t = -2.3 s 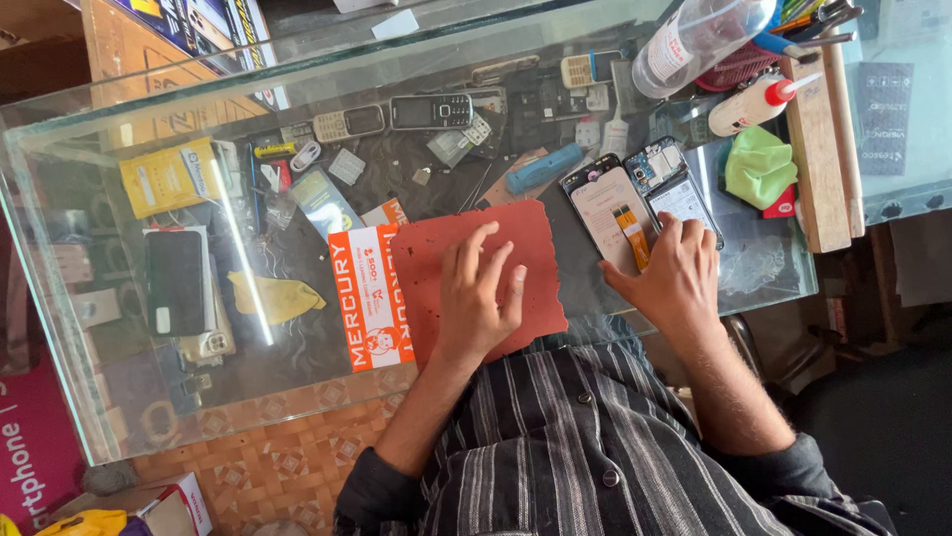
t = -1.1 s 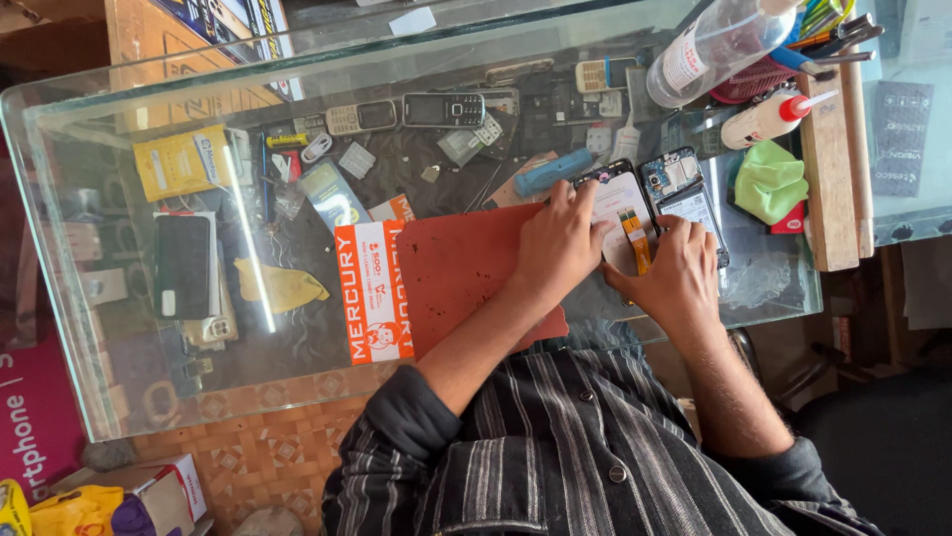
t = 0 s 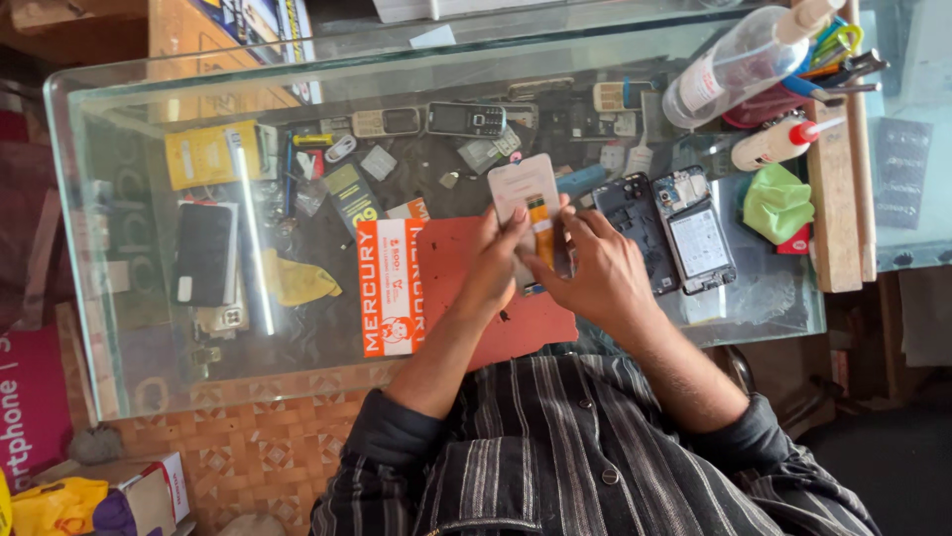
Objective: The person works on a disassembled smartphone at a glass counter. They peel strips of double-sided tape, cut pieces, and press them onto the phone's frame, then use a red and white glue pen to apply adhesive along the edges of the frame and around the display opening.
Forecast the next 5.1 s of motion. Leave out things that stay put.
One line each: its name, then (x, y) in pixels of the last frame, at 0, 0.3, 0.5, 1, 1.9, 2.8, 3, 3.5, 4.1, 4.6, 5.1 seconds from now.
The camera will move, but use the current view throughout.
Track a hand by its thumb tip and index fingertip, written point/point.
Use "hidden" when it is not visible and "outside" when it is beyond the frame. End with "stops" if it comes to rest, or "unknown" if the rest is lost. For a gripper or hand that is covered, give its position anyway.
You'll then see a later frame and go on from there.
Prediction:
phone display panel with orange flex cable: (530, 220) (512, 267) (513, 274) (507, 268) (495, 298) (539, 334) (538, 336) (539, 337) (537, 337) (539, 326) (542, 329)
small blue film strip: hidden hidden hidden hidden (540, 216) (516, 255) (512, 256) hidden hidden (525, 157) (525, 157)
left hand: (522, 209)/(537, 192) (508, 255)/(518, 229) (514, 267)/(523, 247) (486, 242)/(515, 223) (549, 396)/(475, 268) (514, 273)/(525, 243) (516, 273)/(525, 248) (507, 243)/(524, 261) (495, 240)/(508, 264) (518, 256)/(536, 234) (536, 270)/(550, 245)
right hand: (531, 262)/(563, 214) (536, 224)/(525, 201) (532, 227)/(527, 209) (564, 201)/(573, 192) (546, 222)/(527, 224) (534, 277)/(538, 291) (546, 268)/(547, 252) (523, 271)/(523, 255) (519, 271)/(525, 257) (608, 181)/(644, 95) (541, 265)/(547, 249)

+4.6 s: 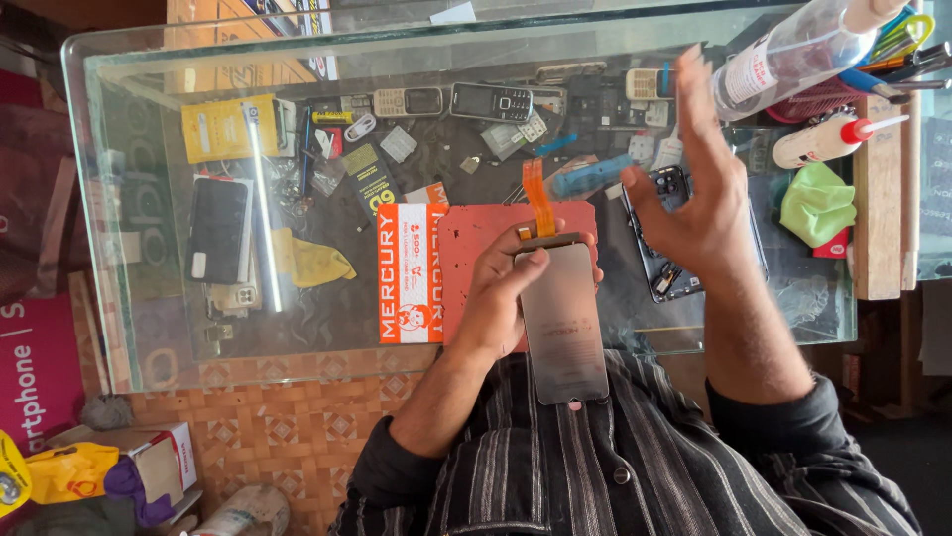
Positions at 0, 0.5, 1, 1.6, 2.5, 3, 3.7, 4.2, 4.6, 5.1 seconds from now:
phone display panel with orange flex cable: (561, 322) (563, 323) (563, 332) (565, 330) (529, 321) (495, 283) (448, 256) (496, 259) (531, 239) (514, 243)
black phone back housing: (659, 238) (659, 238) (659, 238) (659, 238) (659, 238) (659, 238) (659, 238) (641, 227) (599, 199) (577, 196)
phone frame with battery: (751, 238) (751, 238) (751, 238) (751, 238) (751, 238) (719, 227) (694, 202) (694, 202) (673, 185) (656, 178)
red work mat: (503, 275) (503, 275) (503, 275) (503, 275) (503, 275) (503, 275) (487, 261) (463, 253) stops
left hand: (543, 248)/(562, 226) (558, 263)/(574, 237) (554, 248)/(582, 249) (556, 261)/(573, 242) (487, 257)/(488, 227) (477, 231)/(484, 228) (430, 192)/(436, 186) (478, 187)/(485, 196) (512, 163)/(520, 168) (491, 171)/(498, 176)
right hand: (643, 174)/(692, 84) (566, 259)/(574, 242) (579, 283)/(572, 272) (597, 330)/(574, 290) (665, 325)/(637, 317) (689, 305)/(750, 269) (549, 334)/(549, 301) (603, 275)/(668, 240) (561, 246)/(623, 208) (565, 215)/(615, 170)

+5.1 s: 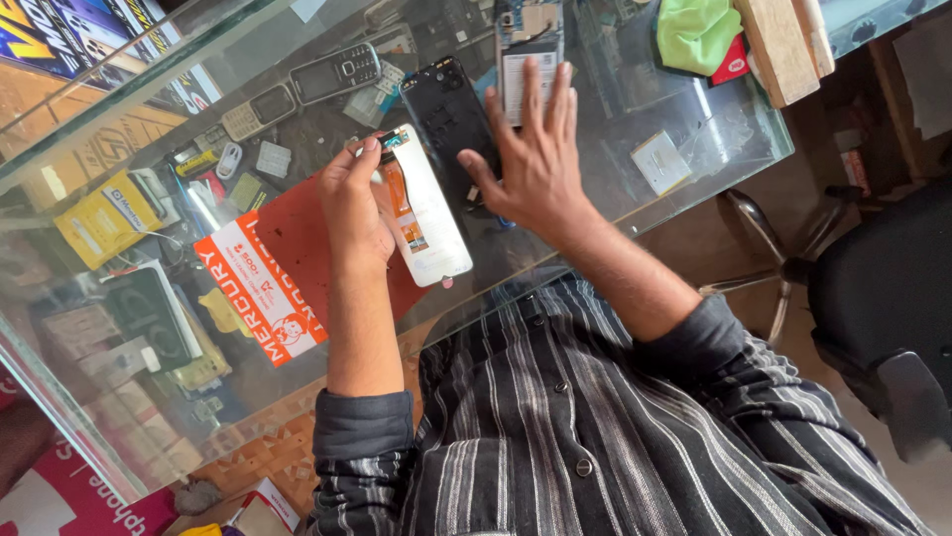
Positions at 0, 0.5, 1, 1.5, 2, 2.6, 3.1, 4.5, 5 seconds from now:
phone display panel with orange flex cable: (419, 205) (403, 219) (398, 229) (363, 263) (373, 263) (342, 265) stops
black phone back housing: (451, 131) (407, 143) (408, 151) stops
phone frame with battery: (531, 71) (466, 85) (457, 98) stops
white tape roll: hidden hidden hidden hidden hidden (459, 206) (477, 224) (469, 216) (471, 215)
left hand: (370, 142)/(381, 143) (341, 162)/(350, 157) (335, 177)/(349, 179) (316, 217)/(304, 212) (335, 216)/(321, 218) (457, 214)/(450, 184) (502, 254)/(465, 231) (495, 237)/(463, 229) (487, 234)/(461, 228)
right hand: (465, 151)/(493, 81) (423, 195)/(439, 120) (537, 225)/(529, 215) (529, 125)/(516, 96) (632, 261)/(610, 248) (499, 221)/(469, 190) (509, 196)/(488, 176) (492, 224)/(490, 188) (501, 214)/(495, 206)

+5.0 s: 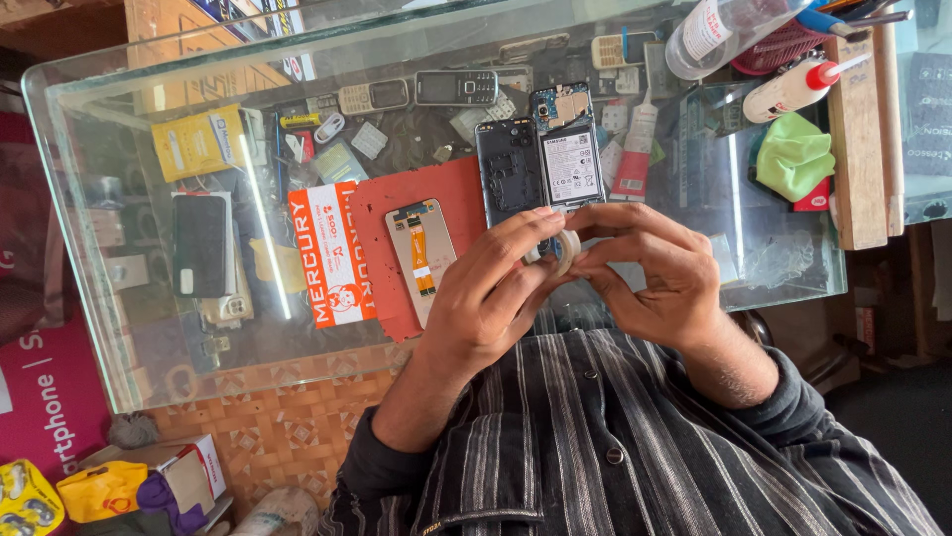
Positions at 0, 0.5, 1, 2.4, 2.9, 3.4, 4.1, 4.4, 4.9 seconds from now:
white tape roll: (556, 253) (561, 260) (565, 268) (560, 245) (564, 247) (562, 245) (596, 267) (607, 305) (595, 310)
left hand: (563, 275)/(549, 263) (559, 266)/(545, 271) (566, 271)/(551, 280) (582, 276)/(548, 261) (584, 280)/(557, 265) (586, 276)/(547, 256) (594, 287)/(591, 267) (603, 324)/(601, 302) (589, 323)/(607, 300)
right hand: (581, 262)/(582, 253) (580, 265)/(590, 255) (585, 274)/(599, 264) (603, 238)/(608, 222) (592, 240)/(601, 232) (609, 241)/(601, 218) (642, 244)/(653, 247) (686, 276)/(699, 275) (671, 290)/(685, 289)

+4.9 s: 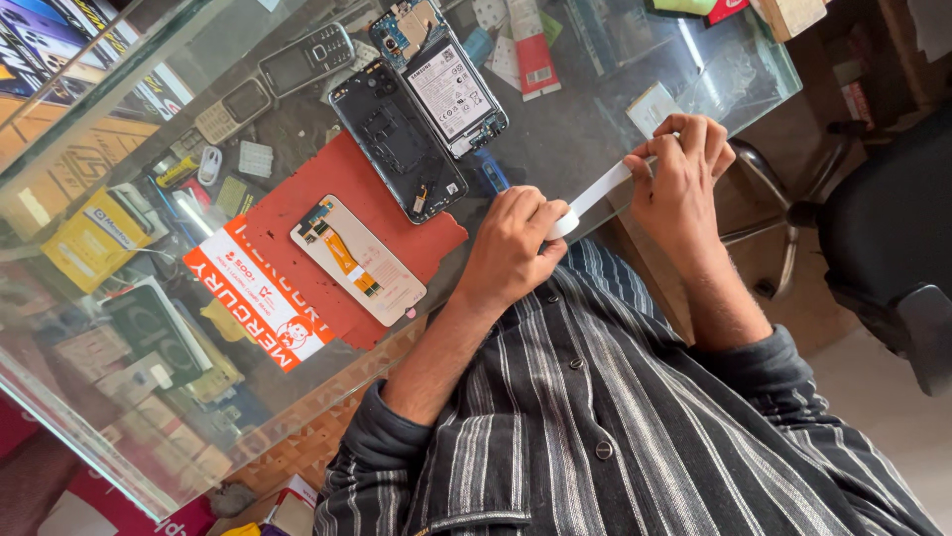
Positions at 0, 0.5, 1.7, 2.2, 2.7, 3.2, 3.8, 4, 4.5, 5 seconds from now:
thin metal craft knife: hidden hidden hidden hidden hidden (751, 181) (685, 214) (699, 229) (645, 245) (640, 248)
left hand: (557, 238)/(562, 209) (554, 233)/(560, 210) (571, 228)/(574, 202) (570, 222)/(577, 200) (570, 226)/(577, 199) (570, 230)/(575, 200) stops
right hand: (628, 165)/(642, 158) (604, 159)/(686, 111) (647, 93)/outside unknown

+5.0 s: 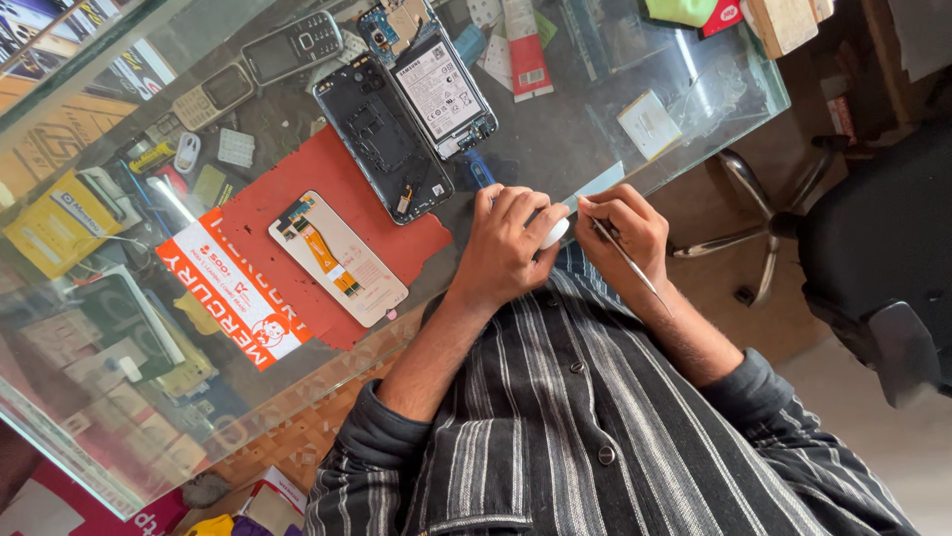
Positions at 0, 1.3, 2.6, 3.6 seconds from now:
white tape roll: (552, 232) (504, 227) (491, 228) hidden
thin metal craft knife: (625, 256) (661, 199) (668, 226) (655, 161)
cut strip of double-sided tape: hidden (609, 177) (582, 193) (603, 182)
left hand: (552, 237)/(563, 206) (534, 223)/(517, 220) (521, 217)/(525, 202) (558, 137)/(500, 100)
right hand: (577, 207)/(589, 210) (643, 183)/(631, 155) (588, 198)/(602, 191) (586, 132)/(583, 124)

